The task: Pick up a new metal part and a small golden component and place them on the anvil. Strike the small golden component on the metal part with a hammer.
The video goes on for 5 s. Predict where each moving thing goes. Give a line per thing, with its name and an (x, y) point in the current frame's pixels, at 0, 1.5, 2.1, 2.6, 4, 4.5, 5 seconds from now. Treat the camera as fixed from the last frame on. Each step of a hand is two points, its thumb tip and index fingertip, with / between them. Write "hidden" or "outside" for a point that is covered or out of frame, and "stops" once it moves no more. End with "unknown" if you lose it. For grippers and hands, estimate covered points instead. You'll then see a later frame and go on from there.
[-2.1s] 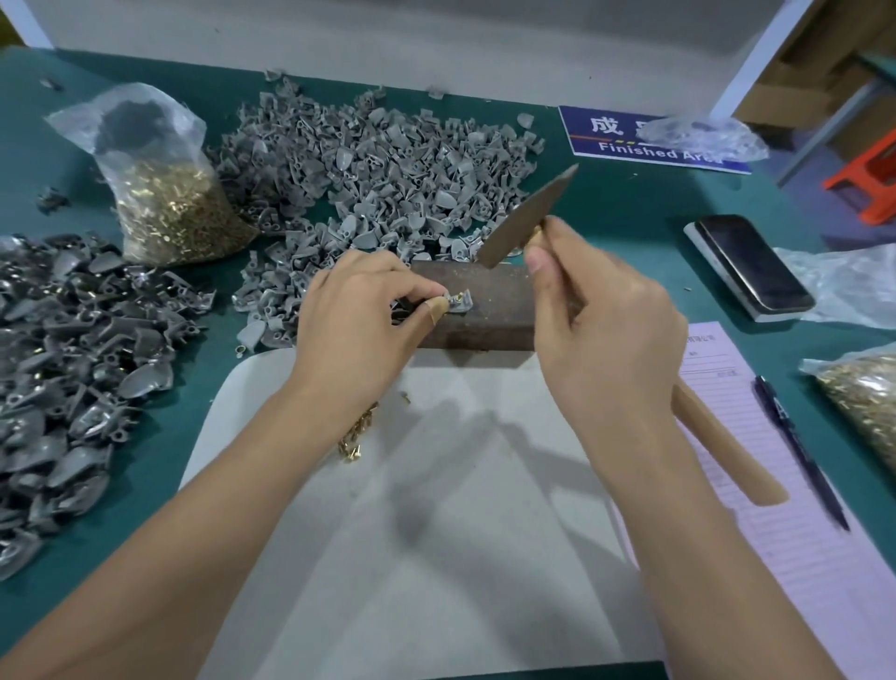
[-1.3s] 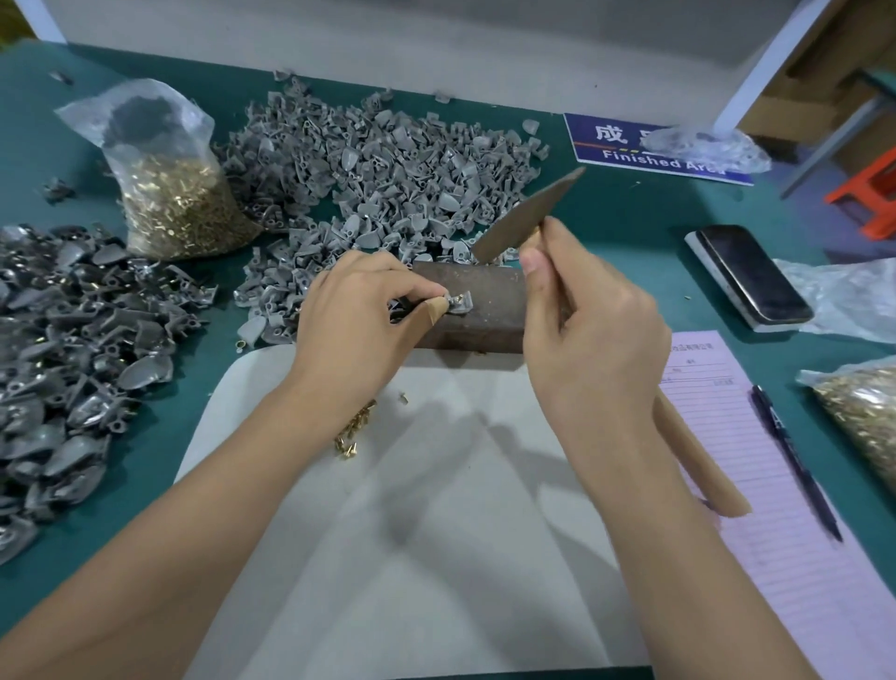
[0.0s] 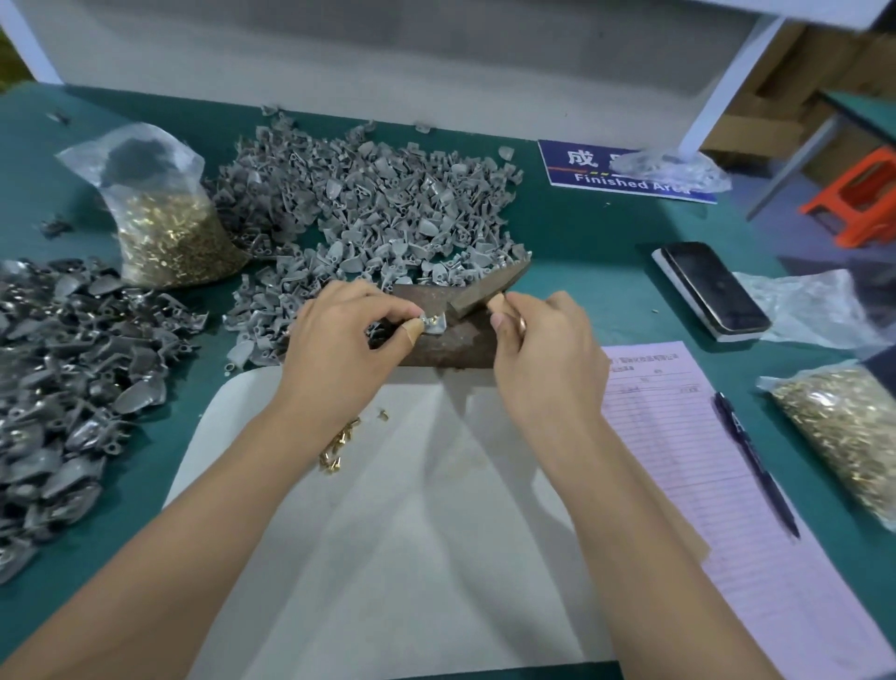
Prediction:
wooden-handled hammer: (581, 407) (543, 393) (543, 393) (543, 393) (543, 393) (568, 400) (583, 408)
small gray metal part: (433, 324) (117, 420) (134, 399) (145, 407) stops
small gray metal part: hidden hidden hidden (179, 399) (420, 313) (423, 319) (420, 320)
left hand: (418, 318)/(419, 313) (87, 455)/(93, 443) (91, 453)/(99, 446) (112, 458)/(115, 429) (411, 311)/(416, 298) (414, 316)/(417, 306) (408, 315)/(409, 304)
right hand: (510, 310)/(505, 322) (156, 405)/(146, 400) (164, 400)/(153, 379) (189, 393)/(160, 378) (381, 417)/(378, 414) (503, 328)/(497, 309) (418, 301)/(423, 304)

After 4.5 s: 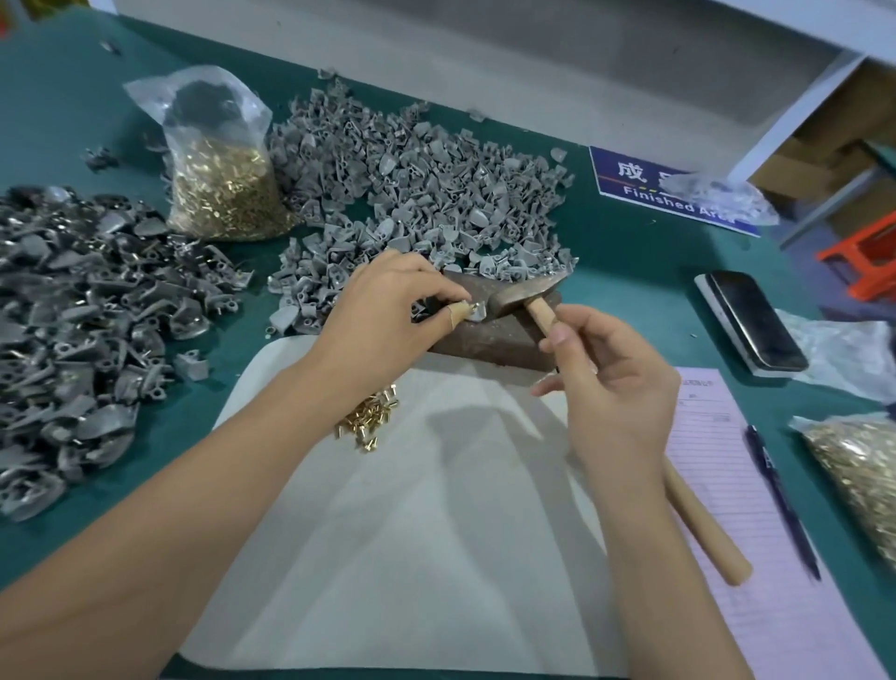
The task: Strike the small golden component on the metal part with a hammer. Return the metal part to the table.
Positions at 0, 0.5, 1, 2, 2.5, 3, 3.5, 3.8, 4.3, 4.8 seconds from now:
small gray metal part: (475, 310) (471, 310) (466, 304) hidden hidden hidden hidden (339, 292) (481, 312) (476, 307)
left hand: (467, 305)/(469, 295) (459, 304)/(462, 292) (453, 295)/(453, 289) (399, 266)/(419, 242) (352, 271)/(357, 251) (274, 236)/(279, 222) (271, 313)/(282, 303) (355, 292)/(345, 288) (484, 295)/(488, 298) (481, 318)/(469, 301)
right hand: (561, 331)/(561, 311) (473, 291)/(477, 295) (496, 292)/(496, 302) (425, 337)/(426, 341) (370, 354)/(371, 359) (381, 357)/(382, 362) (367, 362)/(365, 369) (424, 320)/(421, 324) (533, 286)/(527, 290) (516, 292)/(515, 300)

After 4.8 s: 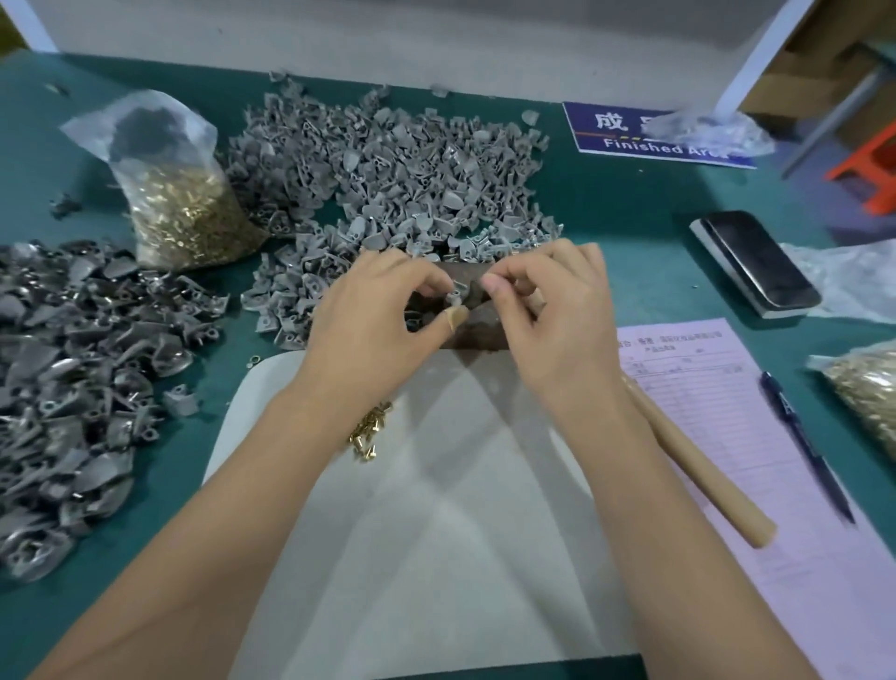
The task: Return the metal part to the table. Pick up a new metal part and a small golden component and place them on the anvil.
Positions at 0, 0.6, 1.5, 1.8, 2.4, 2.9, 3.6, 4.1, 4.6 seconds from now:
wooden-handled hammer: (644, 401) (644, 401) (644, 401) (644, 401) (644, 401) (644, 401) (626, 386) (628, 348) (606, 366)
right hand: (494, 274)/(494, 282) (458, 294)/(457, 301) (462, 296)/(454, 298) (465, 303)/(453, 301) (469, 302)/(463, 317) (469, 305)/(463, 324) (531, 295)/(553, 294) (535, 255)/(531, 244) (505, 279)/(503, 278)

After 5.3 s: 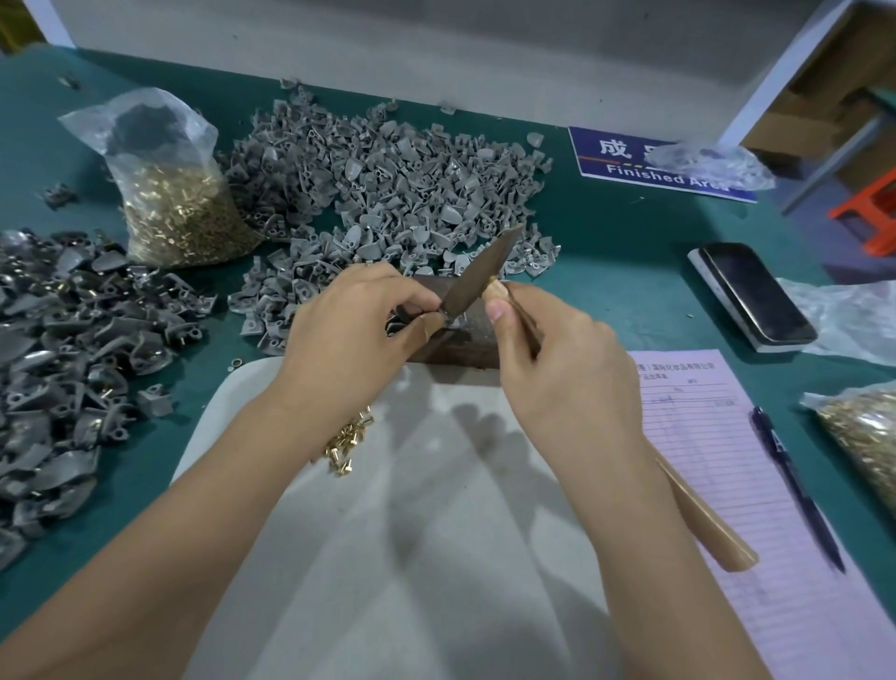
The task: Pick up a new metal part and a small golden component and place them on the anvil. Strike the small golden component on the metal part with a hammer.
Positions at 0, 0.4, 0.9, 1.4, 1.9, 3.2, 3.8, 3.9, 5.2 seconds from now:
wooden-handled hammer: (598, 397) (605, 399) (606, 389) (607, 373) (607, 389) (611, 365) (598, 387) (606, 390) (609, 417)
right hand: (498, 297)/(497, 308) (511, 296)/(519, 327) (509, 285)/(506, 281) (523, 274)/(520, 286) (503, 293)/(512, 307) (537, 263)/(533, 249) (498, 290)/(495, 286) (496, 293)/(493, 290) (526, 316)/(533, 328)

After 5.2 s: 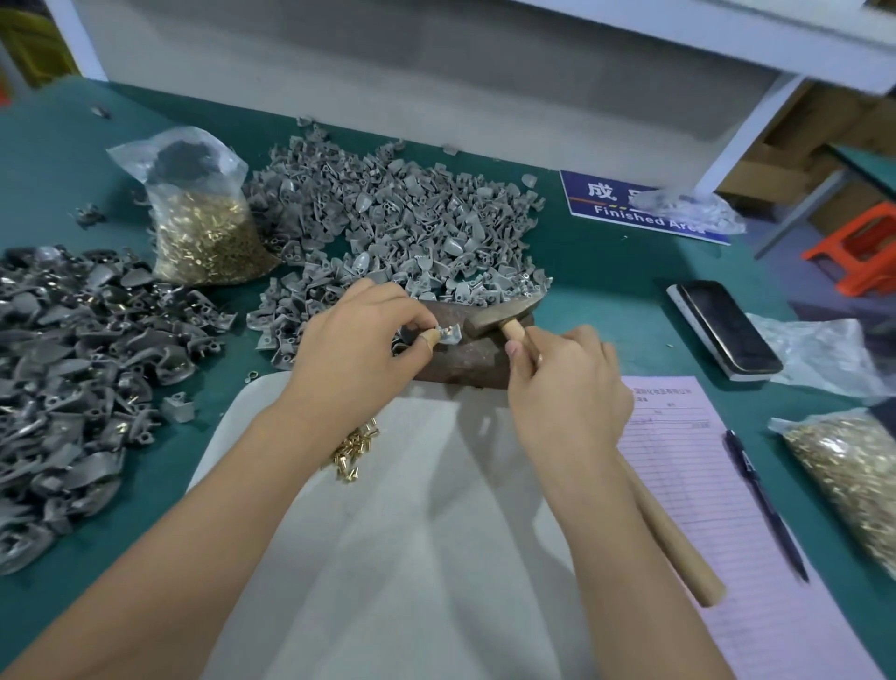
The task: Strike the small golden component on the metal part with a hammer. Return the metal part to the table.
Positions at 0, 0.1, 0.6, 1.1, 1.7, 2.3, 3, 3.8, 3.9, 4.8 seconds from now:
small gray metal part: (448, 334) (449, 342) (219, 407) (14, 433) hidden hidden hidden hidden hidden hidden
small gray metal part: hidden hidden hidden hidden hidden hidden hidden (376, 388) (389, 387) (443, 317)
left hand: (432, 329)/(431, 333) (430, 339)/(430, 340) (198, 426)/(198, 414) outside (350, 467)/(357, 449) (356, 459)/(369, 446) (352, 427)/(362, 395) (389, 396)/(390, 364) (404, 391)/(397, 366) (446, 325)/(450, 325)
right hand: (520, 340)/(527, 352) (502, 329)/(512, 317) (239, 396)/(238, 399) (32, 408)/(34, 418) (461, 428)/(451, 432) (474, 417)/(465, 399) (392, 449)/(387, 434) (440, 387)/(435, 385) (450, 386)/(446, 376) (478, 375)/(470, 357)

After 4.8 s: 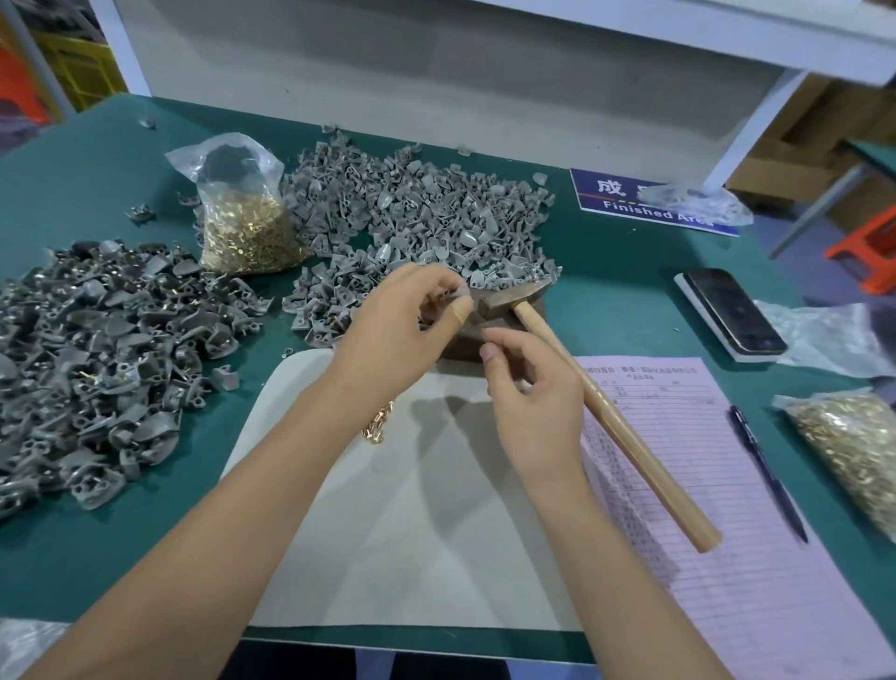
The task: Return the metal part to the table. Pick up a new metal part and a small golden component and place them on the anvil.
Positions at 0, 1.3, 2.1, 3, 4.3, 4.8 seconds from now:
small gray metal part: (459, 294) (463, 321) stops
left hand: (462, 302)/(466, 302) (456, 318)/(465, 309) stops
right hand: (491, 347)/(484, 331) (468, 312)/(468, 314) (477, 309)/(472, 314) (470, 309)/(473, 312) (476, 308)/(470, 319) (532, 328)/(554, 344)

